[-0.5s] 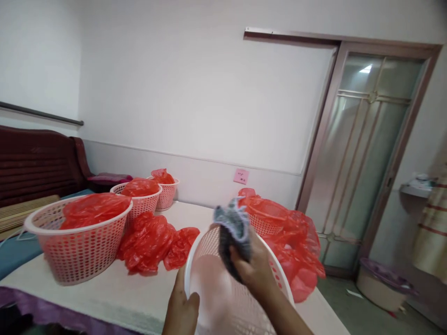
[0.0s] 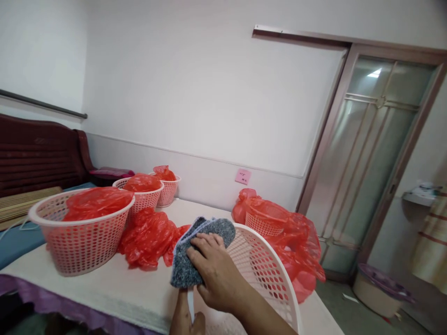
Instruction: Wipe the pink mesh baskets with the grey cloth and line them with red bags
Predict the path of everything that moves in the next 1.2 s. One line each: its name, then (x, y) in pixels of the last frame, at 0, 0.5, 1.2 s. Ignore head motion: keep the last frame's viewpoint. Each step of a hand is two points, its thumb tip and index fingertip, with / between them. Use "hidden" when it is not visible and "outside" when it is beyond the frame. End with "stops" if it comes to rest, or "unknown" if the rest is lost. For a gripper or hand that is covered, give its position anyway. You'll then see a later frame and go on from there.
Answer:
grey cloth: (199, 247) (203, 248) (214, 238)
right hand: (195, 282)/(184, 253) (201, 263)/(192, 250) (211, 248)/(208, 237)

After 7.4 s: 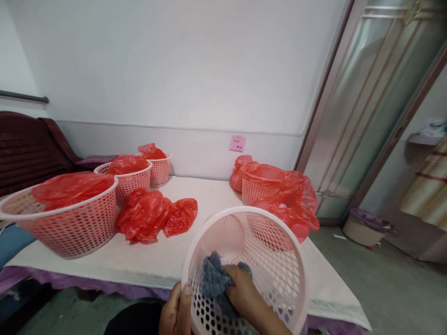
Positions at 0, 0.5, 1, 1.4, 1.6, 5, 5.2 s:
grey cloth: (220, 281) (218, 270) (219, 284) (231, 283) (219, 298) (201, 261) (202, 263)
right hand: (230, 287)/(219, 276) (216, 270)/(210, 256) (215, 280)/(206, 262) (244, 301)/(236, 297) (228, 322)/(224, 312) (190, 257)/(193, 246) (198, 249)/(197, 245)

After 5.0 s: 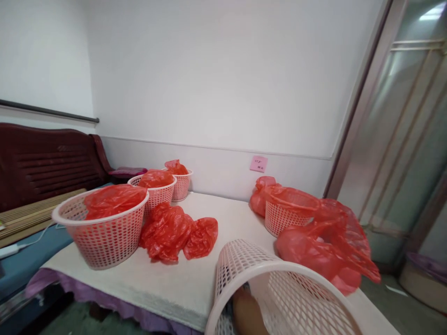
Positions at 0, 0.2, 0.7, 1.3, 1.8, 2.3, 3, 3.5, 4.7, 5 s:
pink mesh basket: hidden hidden hidden (270, 303) (271, 302) (281, 301) (281, 310) (291, 318) (273, 309) (276, 307)
grey cloth: (234, 298) (234, 300) (233, 305) (253, 332) outside outside outside (241, 310) (311, 322) (313, 313)
right hand: (221, 290)/(224, 276) (228, 281)/(226, 275) (239, 318)/(229, 302) outside outside outside outside (241, 329)/(227, 297) outside outside/(324, 308)

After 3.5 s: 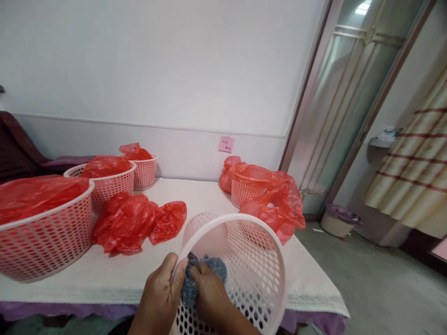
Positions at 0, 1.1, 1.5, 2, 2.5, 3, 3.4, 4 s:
pink mesh basket: (230, 274) (221, 270) (222, 269) (223, 249) (240, 283) (242, 284) (238, 282) (231, 278)
grey cloth: (200, 277) (252, 271) (253, 264) (244, 272) (195, 300) (210, 272) (205, 286) (233, 310)
left hand: (185, 262)/(181, 279) (183, 236)/(176, 249) (186, 233)/(181, 245) (190, 282)/(194, 283) (180, 282)/(178, 300) (187, 277)/(185, 295) (190, 268)/(186, 285) (184, 248)/(178, 260)
right hand: (199, 292)/(188, 270) (264, 280)/(263, 278) (274, 273)/(261, 257) (267, 297)/(251, 271) (202, 316)/(199, 312) (216, 293)/(208, 279) (216, 314)/(209, 302) (254, 324)/(249, 328)

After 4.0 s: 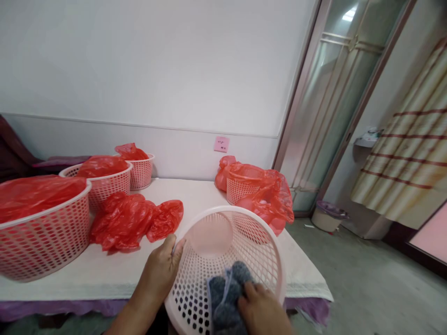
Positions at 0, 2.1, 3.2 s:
pink mesh basket: (225, 266) (213, 263) (213, 262)
grey cloth: (228, 298) (190, 279) (225, 289)
left hand: (181, 241)/(176, 253) (176, 258)/(172, 272) (178, 239)/(176, 250)
right hand: (246, 308)/(241, 313) (200, 282)/(195, 282) (235, 294)/(241, 296)

